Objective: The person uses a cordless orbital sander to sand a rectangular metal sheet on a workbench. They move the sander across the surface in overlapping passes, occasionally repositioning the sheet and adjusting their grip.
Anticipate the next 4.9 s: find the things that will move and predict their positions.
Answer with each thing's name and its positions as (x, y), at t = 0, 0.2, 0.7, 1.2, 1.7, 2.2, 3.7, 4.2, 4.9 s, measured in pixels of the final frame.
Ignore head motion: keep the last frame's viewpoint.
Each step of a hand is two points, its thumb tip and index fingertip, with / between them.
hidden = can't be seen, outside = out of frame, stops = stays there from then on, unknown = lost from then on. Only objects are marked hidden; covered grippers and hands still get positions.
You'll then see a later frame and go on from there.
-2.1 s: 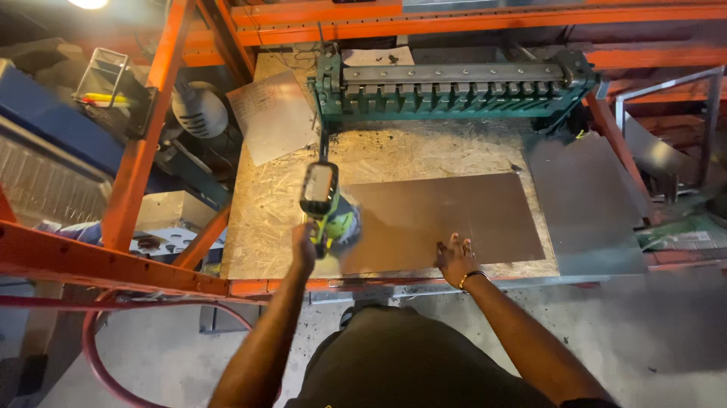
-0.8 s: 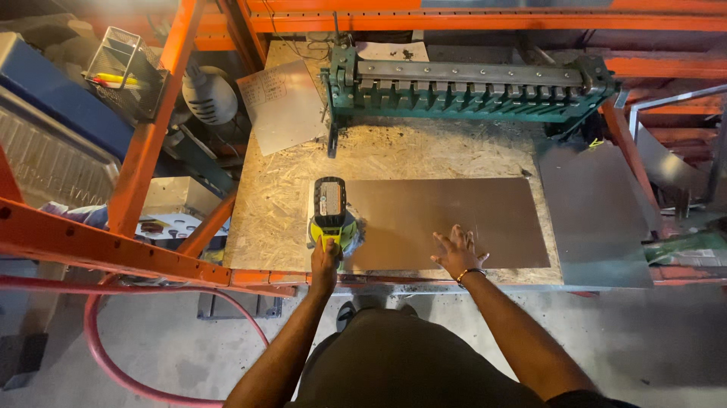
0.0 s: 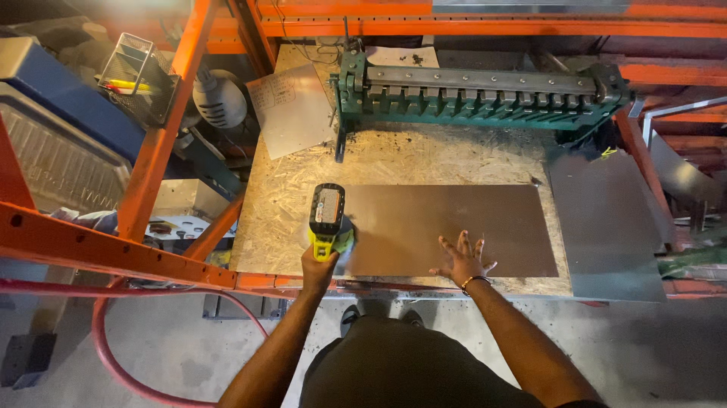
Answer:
green and black cordless orbital sander: (328, 224) (331, 213) (329, 187) (328, 207) (330, 239) (326, 234) (340, 213) (346, 236) (353, 206)
left hand: (340, 251)/(331, 249) (343, 240)/(334, 238) (340, 212)/(332, 211) (338, 232)/(328, 232) (335, 269)/(327, 266) (337, 266)/(328, 262) (351, 241)/(341, 241) (350, 269)/(341, 266) (360, 236)/(350, 233)

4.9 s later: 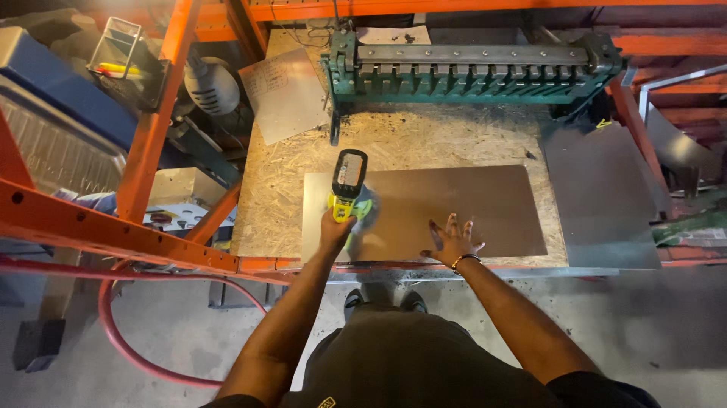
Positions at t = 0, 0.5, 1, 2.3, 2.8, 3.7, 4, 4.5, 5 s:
green and black cordless orbital sander: (350, 189) (345, 189) (361, 209) (331, 205) (344, 198) (370, 193) (377, 197) (368, 191) (352, 187)
long rectangular shiny metal sheet: (420, 213) (415, 217) (411, 217) stops
left hand: (358, 218)/(348, 215) (351, 218)/(344, 215) (370, 239)/(359, 236) (341, 232)/(331, 231) (351, 225)/(343, 225) (376, 224)/(367, 219) (384, 228)/(377, 221) (373, 221)/(366, 216) (358, 215)/(349, 212)

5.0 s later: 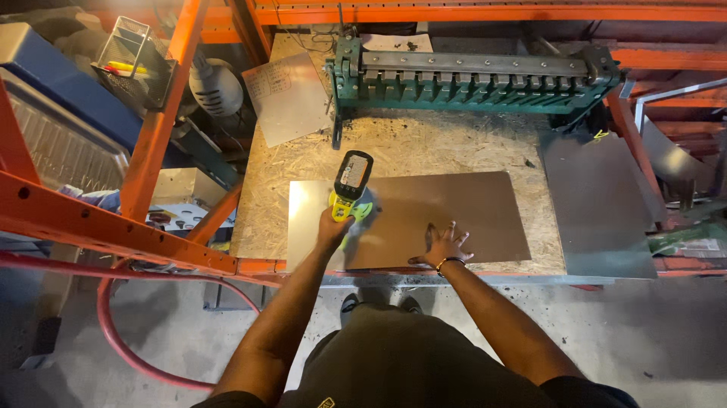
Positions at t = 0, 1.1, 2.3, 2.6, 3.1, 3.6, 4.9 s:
green and black cordless orbital sander: (352, 189) (345, 201) (335, 205) (332, 224) (316, 210) (304, 187) (318, 240)
left hand: (357, 218)/(349, 215) (353, 229)/(343, 226) (339, 233)/(330, 232) (335, 255)/(328, 252) (319, 239)/(312, 238) (314, 210)/(308, 211) (324, 272)/(313, 269)
right hand: (411, 263)/(429, 225) (409, 259)/(427, 223) (402, 263)/(423, 224) (417, 247)/(422, 223) (403, 261)/(423, 223) stops

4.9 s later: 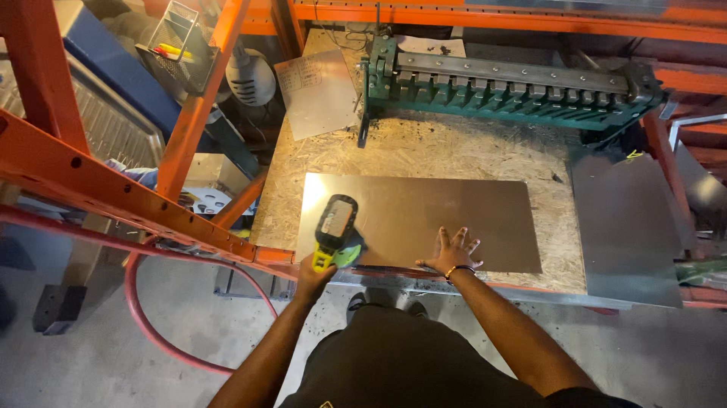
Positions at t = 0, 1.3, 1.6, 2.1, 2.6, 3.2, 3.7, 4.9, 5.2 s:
green and black cordless orbital sander: (336, 235) (367, 191) (362, 193) (355, 217) (379, 221) (386, 195) (352, 183) (357, 209) (366, 196)
left hand: (339, 266)/(329, 263) (373, 221)/(364, 217) (367, 221)/(359, 219) (359, 250)/(351, 247) (381, 256)/(375, 249) (388, 226)/(380, 222) (357, 207)/(348, 207) (361, 242)/(353, 239) (370, 228)/(362, 225)
right hand: (417, 263)/(443, 228) (425, 263)/(440, 228) (432, 262)/(439, 229) (433, 260)/(438, 228) (415, 264)/(440, 229) (417, 264)/(438, 228) (421, 262)/(437, 229) stops

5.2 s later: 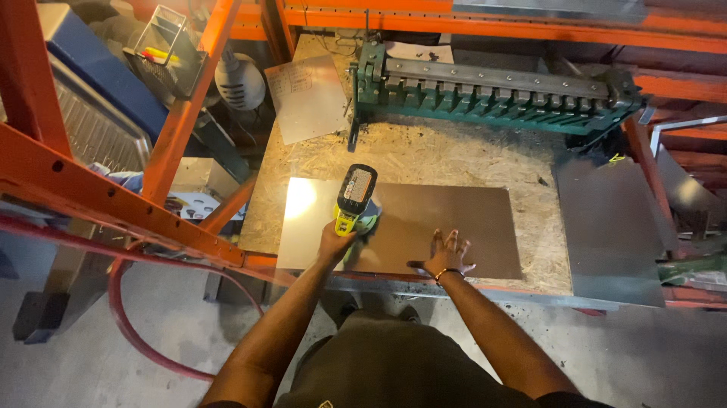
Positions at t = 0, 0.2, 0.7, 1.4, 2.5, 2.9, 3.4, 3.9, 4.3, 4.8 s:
green and black cordless orbital sander: (357, 202) (360, 196) (363, 184) (342, 218) (341, 185) (327, 177) (345, 194) (380, 214) (385, 224) (374, 230)
left hand: (361, 234)/(353, 231) (364, 228)/(358, 221) (366, 216)/(362, 209) (340, 251)/(334, 246) (346, 211)/(338, 209) (331, 204)/(325, 199) (349, 226)/(341, 220) (374, 246)/(372, 239) (379, 260)/(378, 250) (368, 267)/(366, 256)
right hand: (412, 265)/(438, 231) (410, 265)/(438, 230) (411, 265)/(439, 230) (409, 265)/(439, 230) (410, 264)/(439, 231) (409, 264)/(438, 230) (410, 263)/(437, 230) (412, 264)/(437, 232) (419, 268)/(437, 232) (430, 265)/(450, 232)

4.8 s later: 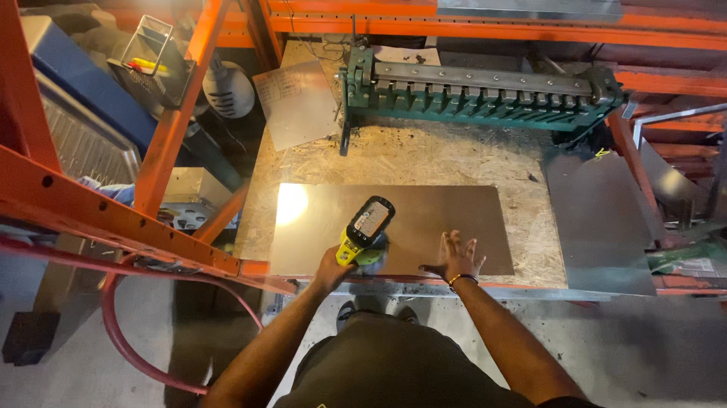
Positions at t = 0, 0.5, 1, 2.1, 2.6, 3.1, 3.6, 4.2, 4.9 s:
green and black cordless orbital sander: (367, 233) (348, 234) (362, 238) (368, 207) (366, 207) (362, 207) (370, 200) (377, 187) (359, 180)
long rectangular shiny metal sheet: (391, 230) (390, 229) (388, 229) (382, 227) (382, 228) (381, 226) (378, 228) stops
left hand: (363, 271)/(360, 260) (342, 272)/(341, 258) (361, 277)/(358, 265) (372, 242)/(368, 235) (365, 241)/(362, 233) (364, 241)/(359, 235) (374, 234)/(371, 227) (379, 219)/(375, 211) (362, 212)/(358, 204)
right hand: (425, 266)/(443, 232) (420, 266)/(452, 233) (418, 263)/(450, 231) (420, 267)/(441, 232) (428, 262)/(440, 230) (428, 260)/(440, 227) (422, 260)/(440, 229) (413, 270)/(431, 244) (414, 259)/(433, 244)

